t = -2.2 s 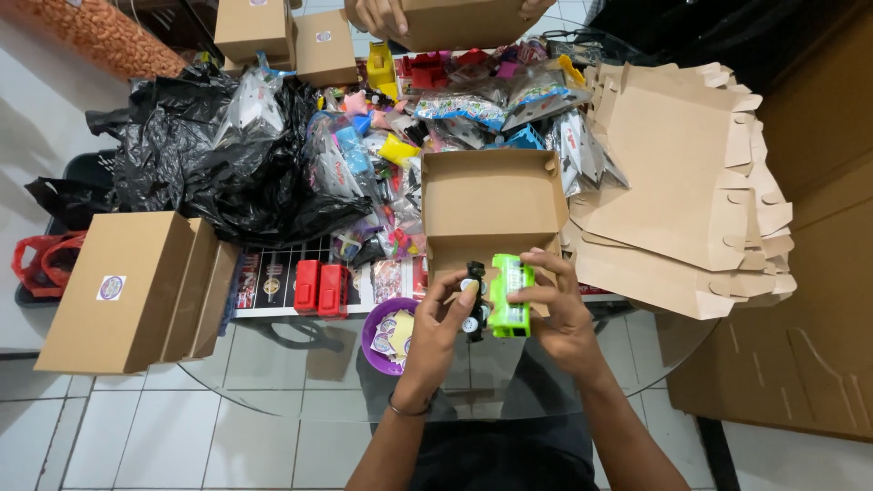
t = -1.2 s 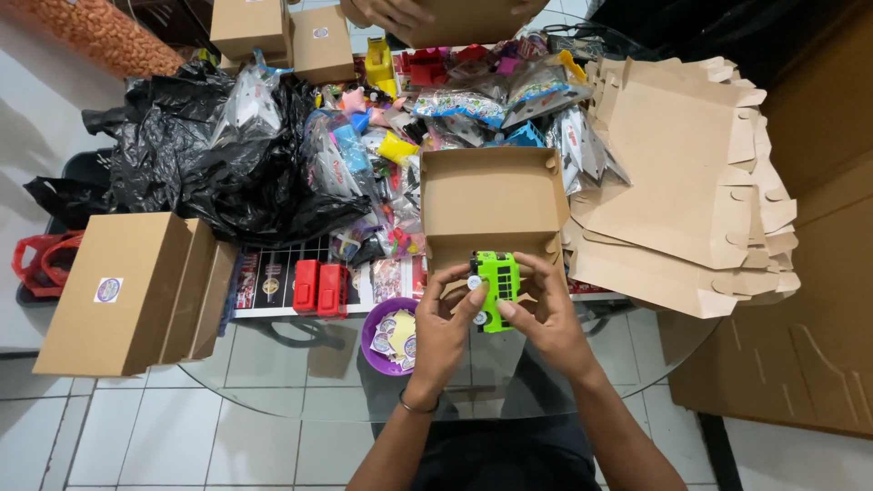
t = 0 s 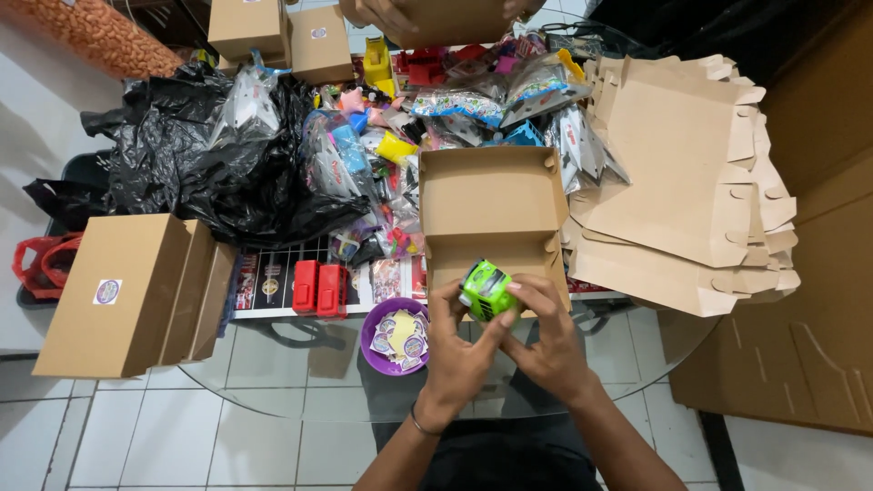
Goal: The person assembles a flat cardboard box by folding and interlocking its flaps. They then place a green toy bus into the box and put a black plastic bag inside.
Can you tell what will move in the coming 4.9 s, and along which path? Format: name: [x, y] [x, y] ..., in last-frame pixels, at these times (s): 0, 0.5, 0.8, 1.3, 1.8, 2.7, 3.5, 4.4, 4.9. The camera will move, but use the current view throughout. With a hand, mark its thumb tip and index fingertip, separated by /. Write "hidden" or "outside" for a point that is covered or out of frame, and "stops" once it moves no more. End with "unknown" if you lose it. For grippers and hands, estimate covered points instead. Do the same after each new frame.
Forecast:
green toy bus: [487, 291] [486, 301] [488, 329] [497, 329] [500, 334] [497, 301] [585, 238] [577, 238] [576, 202]
left hand: [511, 315]/[475, 283] [490, 340]/[468, 265] [486, 372]/[464, 300] [489, 358]/[478, 301] [486, 363]/[475, 308] [504, 346]/[476, 280] [567, 450]/[575, 363] [529, 400]/[524, 319] [597, 460]/[598, 379]
right hand: [490, 329]/[511, 287] [492, 345]/[501, 284] [498, 361]/[512, 294] [506, 359]/[512, 301] [511, 359]/[517, 308] [492, 329]/[514, 280] [589, 243]/[580, 236] [585, 246]/[576, 234] [562, 224]/[575, 200]

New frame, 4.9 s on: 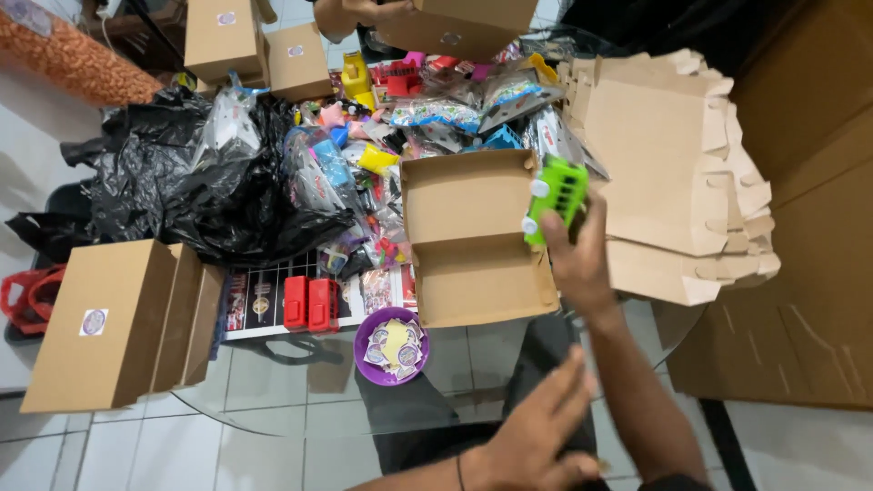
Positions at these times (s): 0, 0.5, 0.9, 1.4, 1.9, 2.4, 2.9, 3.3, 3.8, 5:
green toy bus: [554, 202] [506, 272] [448, 273] [448, 273] [448, 277] [476, 282] [510, 212] [507, 265] [449, 276] [484, 253]
left hand: [590, 454]/[585, 373] [507, 358]/[490, 323] [493, 346]/[473, 316] [493, 348]/[473, 316] [490, 351]/[473, 319] [423, 276]/[412, 234] [594, 449]/[594, 392] [523, 369]/[516, 333] [499, 353]/[478, 313] [478, 276]/[447, 244]
right hand: [542, 224]/[554, 200] [510, 288]/[507, 255] [505, 300]/[502, 246] [492, 296]/[490, 244] [457, 298]/[450, 261] [479, 296]/[473, 270] [514, 238]/[519, 202] [519, 279]/[509, 251] [510, 289]/[497, 243] [496, 263]/[483, 240]

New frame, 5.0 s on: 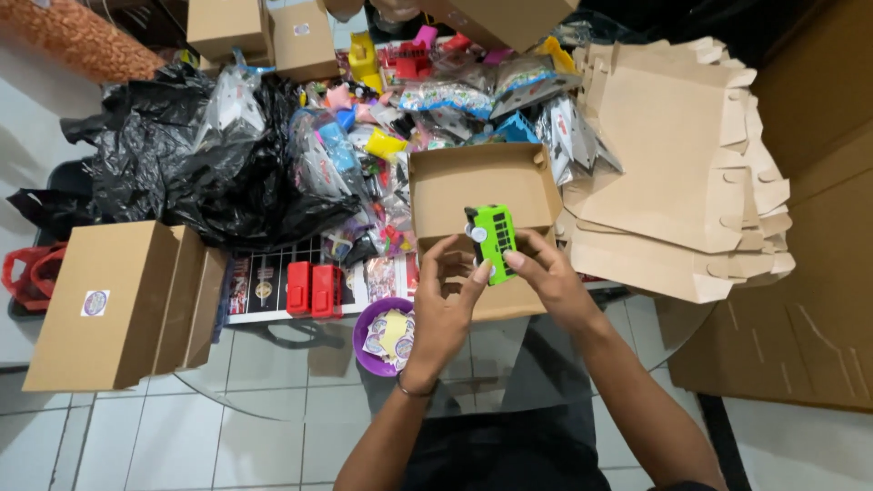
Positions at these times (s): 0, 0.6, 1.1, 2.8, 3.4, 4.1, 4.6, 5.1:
green toy bus: [492, 244] [491, 250] [486, 268] [492, 266] [491, 268] [462, 274] [483, 271] [483, 271]
left hand: [488, 269]/[455, 235] [491, 277]/[457, 235] [477, 291]/[450, 237] [456, 287]/[441, 249] unknown
right hand: [506, 255]/[492, 231] [508, 260]/[491, 233] [504, 270]/[498, 240] [503, 279]/[502, 245] [501, 287]/[492, 253] [444, 277]/[434, 246] [332, 250]/[321, 233] [332, 207]/[327, 208]

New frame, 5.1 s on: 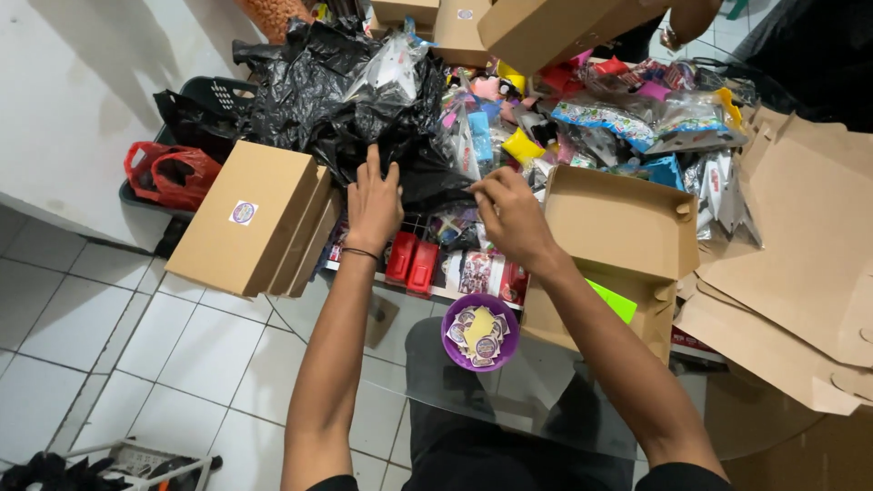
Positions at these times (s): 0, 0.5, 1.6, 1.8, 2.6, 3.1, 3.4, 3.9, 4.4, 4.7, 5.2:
small black plastic bag: [436, 187] [492, 182] [671, 269] [656, 266] [669, 299] [621, 296] [648, 312] [655, 300] [665, 359] [669, 376] [650, 381]
left hand: [396, 193]/[393, 168] [421, 174]/[410, 157] [712, 325]/[736, 293] [723, 351]/[760, 317] [617, 346]/[658, 331] [629, 313]/[636, 282] [613, 326]/[666, 274] [702, 378]/[724, 365] [757, 489]/outside outside [674, 322]/[685, 263]
right hand: [478, 195]/[471, 194] [599, 174]/[592, 155] [817, 379]/[779, 327] [748, 331]/[728, 284] [744, 334]/[743, 315] [702, 349]/[708, 334] [756, 338]/[778, 313] [709, 407]/[689, 381] [670, 385]/[658, 374] [665, 383]/[655, 372] [677, 392]/[668, 378]

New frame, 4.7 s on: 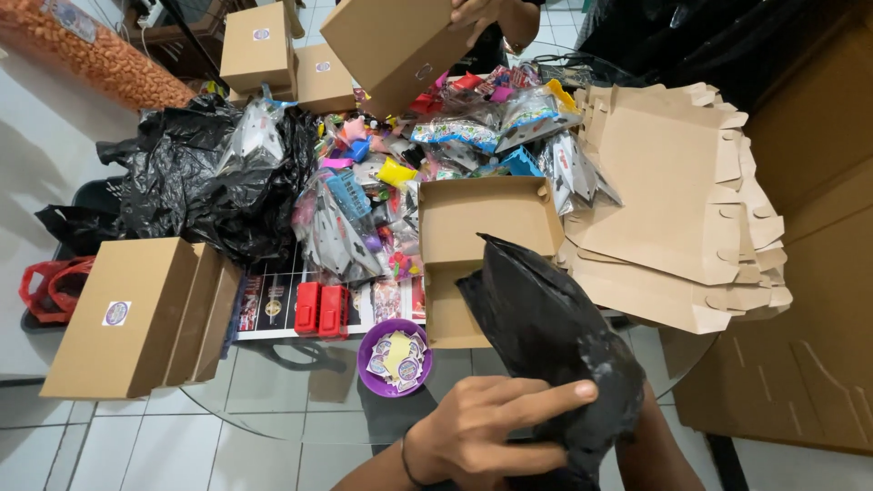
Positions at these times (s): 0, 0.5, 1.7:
small black plastic bag: [557, 341] [573, 349] [517, 301]
left hand: [545, 481]/[554, 456] [480, 296]/[472, 243] [421, 283]/[412, 294]
right hand: [575, 347]/[565, 340] [593, 351]/[583, 341] [620, 257]/[624, 265]

